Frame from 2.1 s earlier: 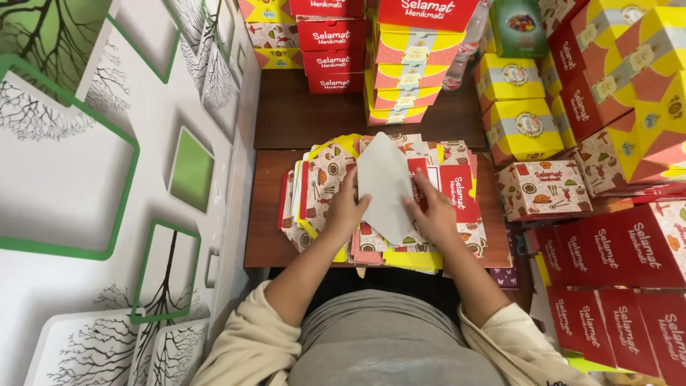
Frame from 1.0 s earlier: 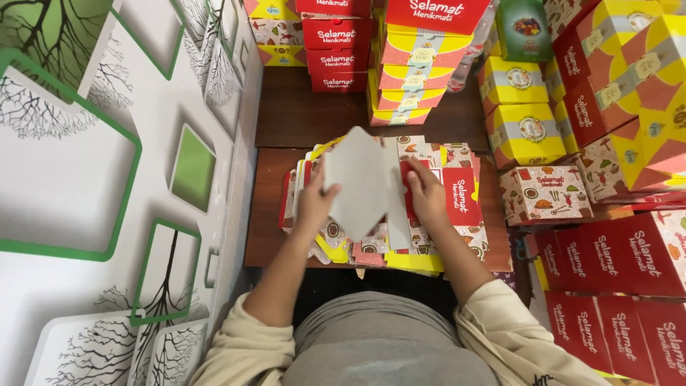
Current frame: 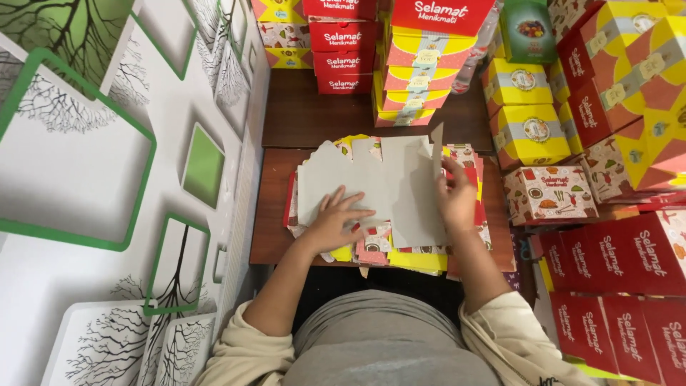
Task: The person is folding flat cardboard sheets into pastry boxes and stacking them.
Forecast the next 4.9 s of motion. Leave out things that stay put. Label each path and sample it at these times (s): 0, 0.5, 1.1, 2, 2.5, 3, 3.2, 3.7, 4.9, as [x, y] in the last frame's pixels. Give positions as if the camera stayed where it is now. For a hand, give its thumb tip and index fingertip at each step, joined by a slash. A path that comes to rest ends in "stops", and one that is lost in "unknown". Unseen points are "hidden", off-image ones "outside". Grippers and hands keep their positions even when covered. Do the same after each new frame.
food-patterned cardboard pastry box: [377, 188] [375, 189] [372, 184] [369, 185] [370, 185] [368, 174] [368, 173] [367, 174] [372, 183]
left hand: [364, 237]/[373, 217] [354, 238]/[368, 214] [340, 202]/[335, 203] [365, 247]/[360, 199] [372, 250]/[361, 197] [366, 203]/[364, 173] [382, 205]/[370, 180] [382, 207]/[369, 181] [373, 174]/[362, 163]
right hand: [443, 176]/[446, 158] [440, 221]/[422, 208] [438, 218]/[437, 213] [408, 238]/[414, 203] [406, 242]/[409, 206] [401, 199]/[409, 179] [394, 188]/[412, 164] [414, 161]/[436, 141] [388, 191]/[398, 168]

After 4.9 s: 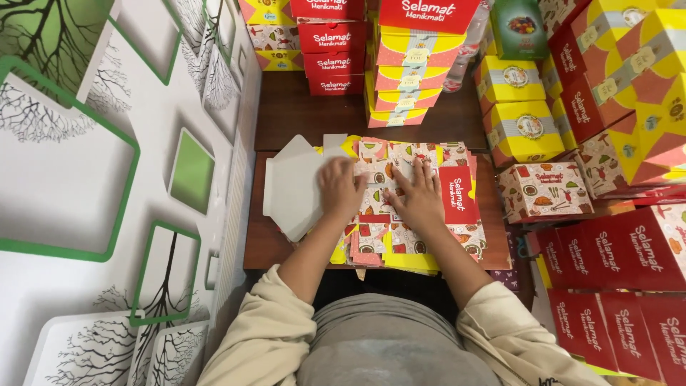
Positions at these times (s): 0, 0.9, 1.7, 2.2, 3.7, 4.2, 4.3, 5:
food-patterned cardboard pastry box: [367, 184] [363, 186] [359, 188] stops
left hand: [368, 175]/[356, 165] [370, 181]/[350, 160] [322, 164]/[292, 138] [297, 167]/[276, 145] [375, 203]/[371, 180] [379, 216]/[375, 182] [378, 217]/[375, 183] [330, 213]/[321, 191]
right hand: [383, 192]/[392, 169] [384, 191]/[393, 169] [384, 190]/[393, 168] [384, 190]/[392, 169] [425, 199]/[425, 198] [405, 201]/[403, 201] [403, 202]/[398, 202] [397, 201]/[396, 197]

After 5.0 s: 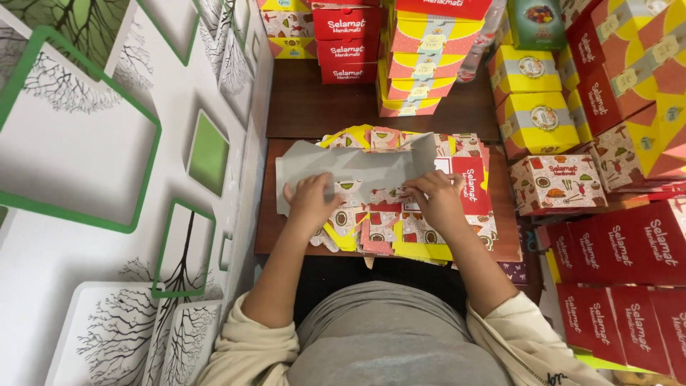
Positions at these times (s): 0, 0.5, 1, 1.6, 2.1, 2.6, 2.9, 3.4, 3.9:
food-patterned cardboard pastry box: [367, 175] [371, 173] [374, 171] [373, 171] [372, 169] [375, 172] [383, 172] [391, 165] [396, 162]
left hand: [340, 200]/[332, 178] [368, 202]/[370, 198] [378, 198]/[378, 195] [384, 203]/[384, 204] [379, 200]/[386, 201] [366, 195]/[353, 164] [343, 172]/[353, 149] [354, 150]/[369, 132] [378, 195]/[380, 177]
right hand: [407, 189]/[407, 186] [409, 192]/[411, 191] [407, 196]/[404, 201] [404, 195]/[404, 204] [402, 197]/[398, 203] [419, 193]/[409, 189] [429, 193]/[422, 182] [422, 190]/[416, 187] [421, 190]/[417, 188]

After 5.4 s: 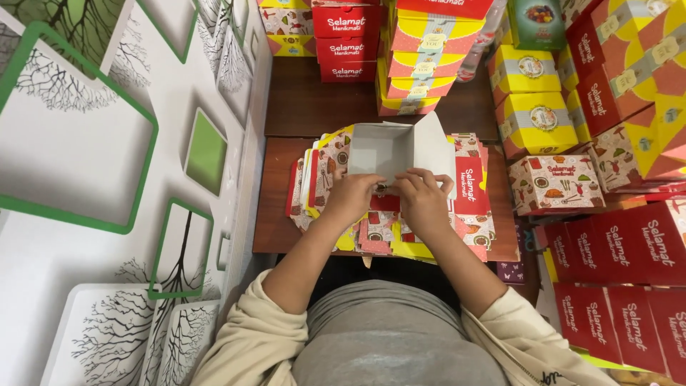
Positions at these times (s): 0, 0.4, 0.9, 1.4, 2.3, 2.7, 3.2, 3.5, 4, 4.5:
food-patterned cardboard pastry box: [392, 157] [394, 157] [392, 156] [391, 156] [388, 172] [388, 171] [389, 171] [389, 169] [392, 175] [394, 179]
left hand: [374, 186]/[385, 181] [348, 194]/[369, 185] [365, 186]/[363, 186] [381, 193]/[386, 189] [361, 190]/[357, 169] [362, 188]/[359, 179] [336, 146]/[321, 140] [342, 139]/[326, 132] [345, 168]/[347, 160] [354, 194]/[360, 166]
right hand: [401, 184]/[395, 186] [402, 184]/[394, 183] [399, 187]/[392, 185] [395, 197]/[386, 194] [424, 188]/[429, 169] [422, 184]/[422, 176] [431, 146]/[443, 134] [422, 132]/[440, 114] [439, 165]/[435, 163] [431, 194]/[429, 170]

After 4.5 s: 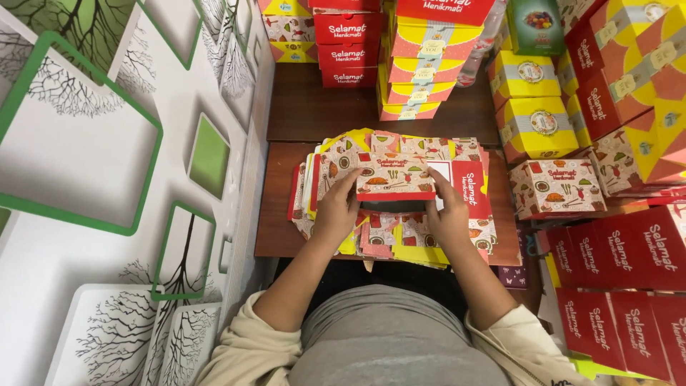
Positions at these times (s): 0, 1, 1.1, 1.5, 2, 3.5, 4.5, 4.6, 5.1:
food-patterned cardboard pastry box: [396, 182] [393, 174] [392, 174] [393, 170] [392, 172] [373, 144] [349, 93] stops
left hand: [355, 197]/[361, 169] [373, 208]/[363, 171] [368, 197]/[366, 180] [363, 195]/[366, 185] [360, 198]/[366, 194] [358, 197]/[351, 179] [358, 198]/[351, 176] [358, 198]/[351, 176] [359, 196]/[323, 168]
right hand: [432, 197]/[431, 173] [416, 200]/[424, 179] [417, 197]/[424, 180] [423, 193]/[426, 183] [424, 194]/[424, 192] [410, 167]/[409, 169] [375, 126]/[378, 111] [383, 140]/[387, 126] [449, 194]/[480, 176]

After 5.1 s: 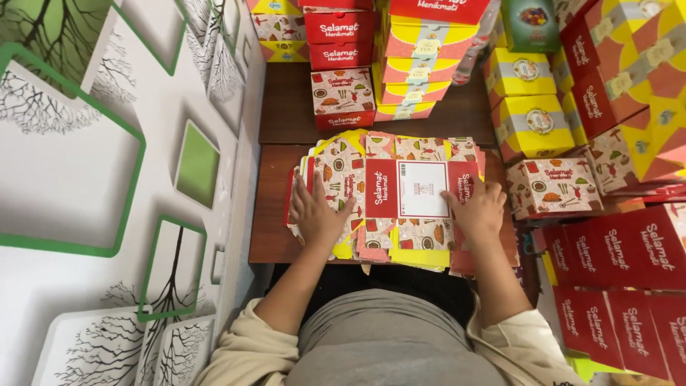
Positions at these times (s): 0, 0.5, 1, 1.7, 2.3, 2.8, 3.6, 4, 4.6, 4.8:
flat food-patterned cardboard box sheet: [392, 189] [391, 189] [390, 188] [401, 185] [388, 186] [381, 183] [370, 181] [374, 179] [368, 176] [357, 176]
left hand: [354, 202]/[317, 174] [352, 201]/[315, 174] [350, 201]/[315, 175] [304, 184]/[300, 191] [317, 190]/[311, 182] [320, 192]/[312, 186] stops
right hand: [444, 197]/[475, 179] [443, 197]/[474, 180] [461, 186]/[470, 183] [510, 203]/[507, 179] [460, 198]/[468, 180] [459, 185]/[444, 169] [404, 182]/[417, 164] [448, 180]/[449, 160] [407, 180]/[409, 166] [382, 190]/[378, 175]

